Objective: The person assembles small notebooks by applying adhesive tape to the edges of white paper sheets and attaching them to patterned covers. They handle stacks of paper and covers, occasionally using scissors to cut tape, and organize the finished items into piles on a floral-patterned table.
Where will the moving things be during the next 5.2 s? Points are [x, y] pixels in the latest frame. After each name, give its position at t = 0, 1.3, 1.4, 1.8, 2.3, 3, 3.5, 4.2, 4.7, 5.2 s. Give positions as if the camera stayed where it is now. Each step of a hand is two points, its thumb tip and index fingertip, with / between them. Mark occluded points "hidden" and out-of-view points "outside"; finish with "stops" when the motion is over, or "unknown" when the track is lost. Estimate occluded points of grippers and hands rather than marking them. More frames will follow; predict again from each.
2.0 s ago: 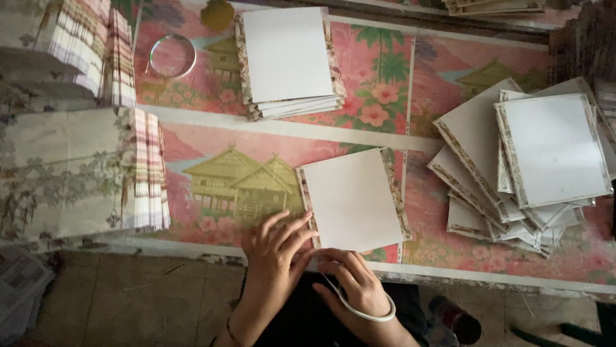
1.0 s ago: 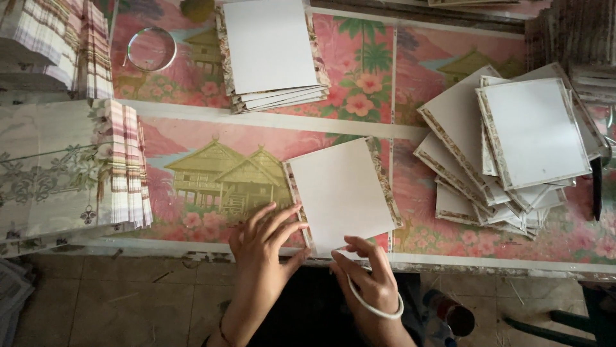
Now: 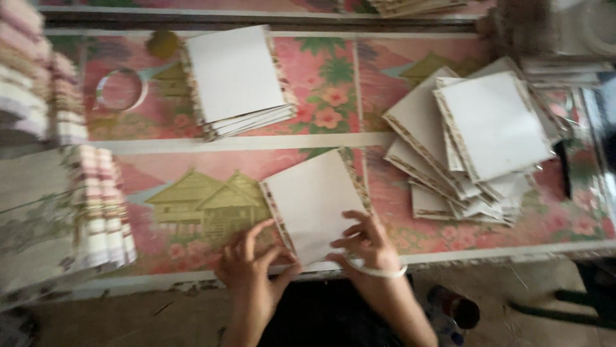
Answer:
thin white tape roll: [375, 267] [367, 274] [366, 275] [339, 283] [349, 298] [354, 267] [423, 243] [397, 257] [413, 268] [431, 312]
white card with patterned edges: [318, 207] [322, 200] [322, 200] [323, 199] [326, 196] [325, 195] [323, 197] [317, 193] stops
right hand: [333, 251]/[333, 245] [338, 263]/[340, 264] [336, 264]/[337, 264] [308, 264]/[307, 256] [312, 272]/[308, 257] [317, 249]/[320, 248] [375, 231]/[379, 225] [365, 235]/[368, 236] [375, 240]/[376, 236] [393, 277]/[393, 276]

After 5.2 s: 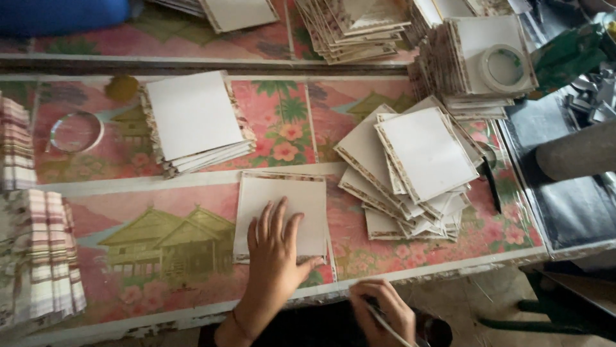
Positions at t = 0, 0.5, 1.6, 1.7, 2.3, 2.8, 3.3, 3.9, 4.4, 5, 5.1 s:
thin white tape roll: [387, 326] [399, 301] [346, 305] [329, 308] [298, 311] [349, 297] [375, 280] [344, 310] [307, 317] [331, 312] [331, 306]
white card with patterned edges: [282, 218] [326, 268] [429, 144] stops
white card with patterned edges: [195, 116] [195, 116] [279, 239] [279, 239] [282, 237] [278, 238] [279, 237] [293, 234] [284, 222] stops
left hand: [321, 264]/[302, 219] [295, 306]/[301, 266] [247, 280]/[248, 274] [242, 283]/[238, 282] [243, 292]/[243, 285] [247, 299]/[242, 290] [246, 299]/[242, 288] [278, 275]/[262, 259] [264, 272]/[263, 266] [271, 286]/[264, 270] [274, 285]/[263, 269]
right hand: [352, 295]/[351, 294] [374, 289]/[382, 266] [308, 278]/[306, 275] [288, 288]/[288, 285] [254, 299]/[254, 296] [302, 282]/[307, 278] [334, 266]/[337, 264] [320, 289]/[323, 293] [265, 303]/[274, 281] [294, 289]/[291, 284] [292, 283]/[290, 280]

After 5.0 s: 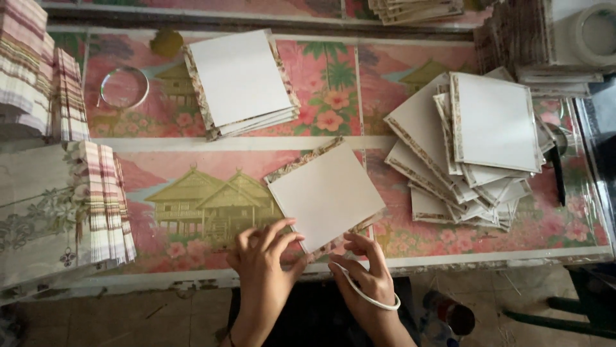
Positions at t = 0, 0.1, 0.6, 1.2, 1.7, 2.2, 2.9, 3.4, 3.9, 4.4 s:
thin white tape roll: [371, 290] [370, 284] [365, 267] [433, 227] [424, 223] [361, 285] [365, 298] [362, 276] [433, 241] [418, 242]
white card with patterned edges: [325, 196] [326, 197] [324, 197] [324, 198] [324, 198] [325, 210] [326, 204] stops
left hand: [308, 258]/[302, 241] [311, 258]/[301, 241] [319, 257]/[305, 243] [314, 259]/[303, 249] [317, 257]/[304, 249] [288, 234]/[274, 221] [305, 262]/[300, 250] stops
right hand: [333, 264]/[331, 258] [331, 258]/[329, 254] [323, 253]/[331, 250] [385, 219]/[391, 216] [387, 213]/[391, 211] [326, 271]/[329, 273] [327, 268]/[327, 264] [323, 257]/[328, 255] [384, 228]/[390, 225] [386, 229]/[388, 227]

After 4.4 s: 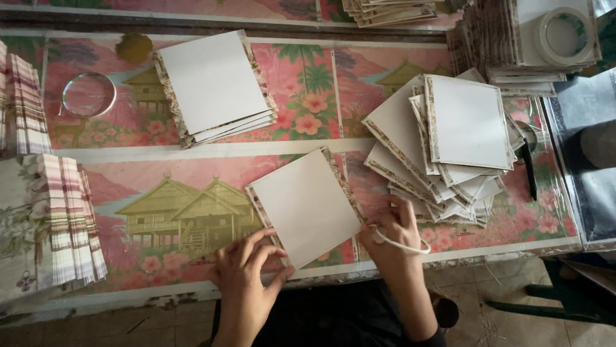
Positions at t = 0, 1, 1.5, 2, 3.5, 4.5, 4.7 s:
thin white tape roll: [401, 243] [346, 297] [341, 278] [412, 240] [391, 309] [564, 204] [519, 228]
white card with patterned edges: [305, 208] [310, 205] [308, 206] [307, 207] [294, 203] [467, 144] [405, 146]
white card with patterned edges: [213, 83] [213, 83] [213, 83] [213, 83] [213, 83] [215, 84] [229, 114]
left hand: [291, 271]/[281, 258] [287, 264]/[281, 245] [292, 270]/[280, 257] [289, 274]/[280, 264] [342, 244]/[335, 214] [240, 145]/[223, 108] [251, 193]/[244, 156]
right hand: [369, 231]/[371, 229] [307, 276]/[307, 270] [304, 260]/[306, 258] [371, 229]/[376, 226] [357, 268]/[359, 267] [527, 180]/[572, 174] [493, 187]/[501, 191]

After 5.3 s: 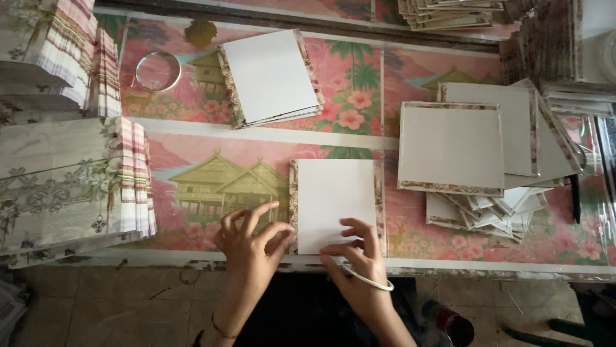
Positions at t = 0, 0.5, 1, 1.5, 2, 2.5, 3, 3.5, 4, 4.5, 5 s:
thin white tape roll: [367, 279] [341, 272] [404, 277] [424, 270] [381, 283] [362, 290] [360, 271] [396, 257] [433, 237] [376, 270] [351, 284]
left hand: [297, 240]/[291, 235] [286, 248]/[292, 238] [293, 251]/[287, 240] [292, 251]/[286, 239] [315, 239]/[303, 223] [311, 248]/[310, 233] [313, 254]/[310, 234] [314, 255]/[312, 237] [311, 257]/[311, 238] [276, 220]/[277, 199] [307, 239]/[305, 227]
right hand: [325, 255]/[324, 250] [300, 253]/[305, 253] [357, 255]/[361, 252] [384, 245]/[389, 246] [342, 263]/[346, 265] [317, 273]/[318, 253] [327, 252]/[329, 250] [349, 244]/[354, 236] [395, 221]/[401, 220] [351, 252]/[351, 252] [308, 268]/[322, 233]

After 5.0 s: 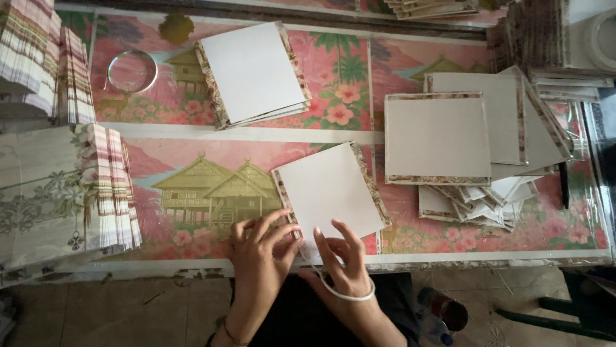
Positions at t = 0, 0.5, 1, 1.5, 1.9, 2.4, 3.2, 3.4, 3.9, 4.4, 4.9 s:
thin white tape roll: [346, 285] [357, 277] [359, 273] [445, 229] [453, 227] [429, 228] [382, 237] [335, 250] [353, 286] [361, 281] [357, 244]
left hand: [300, 240]/[297, 228] [301, 258]/[300, 231] [303, 260]/[302, 234] [304, 261]/[300, 237] [301, 261]/[297, 238] [297, 262]/[295, 237] [267, 229]/[265, 207] [286, 235]/[276, 212] [299, 247]/[303, 235] [303, 255]/[301, 235] [299, 257]/[300, 239]
right hand: [302, 271]/[315, 235] [318, 255]/[322, 253] [317, 253]/[321, 251] [410, 222]/[412, 217] [408, 246]/[416, 250] [389, 238]/[406, 244] [363, 257]/[363, 251] [310, 266]/[316, 266] [320, 275]/[320, 267] [323, 273]/[326, 269] [323, 255]/[328, 254]

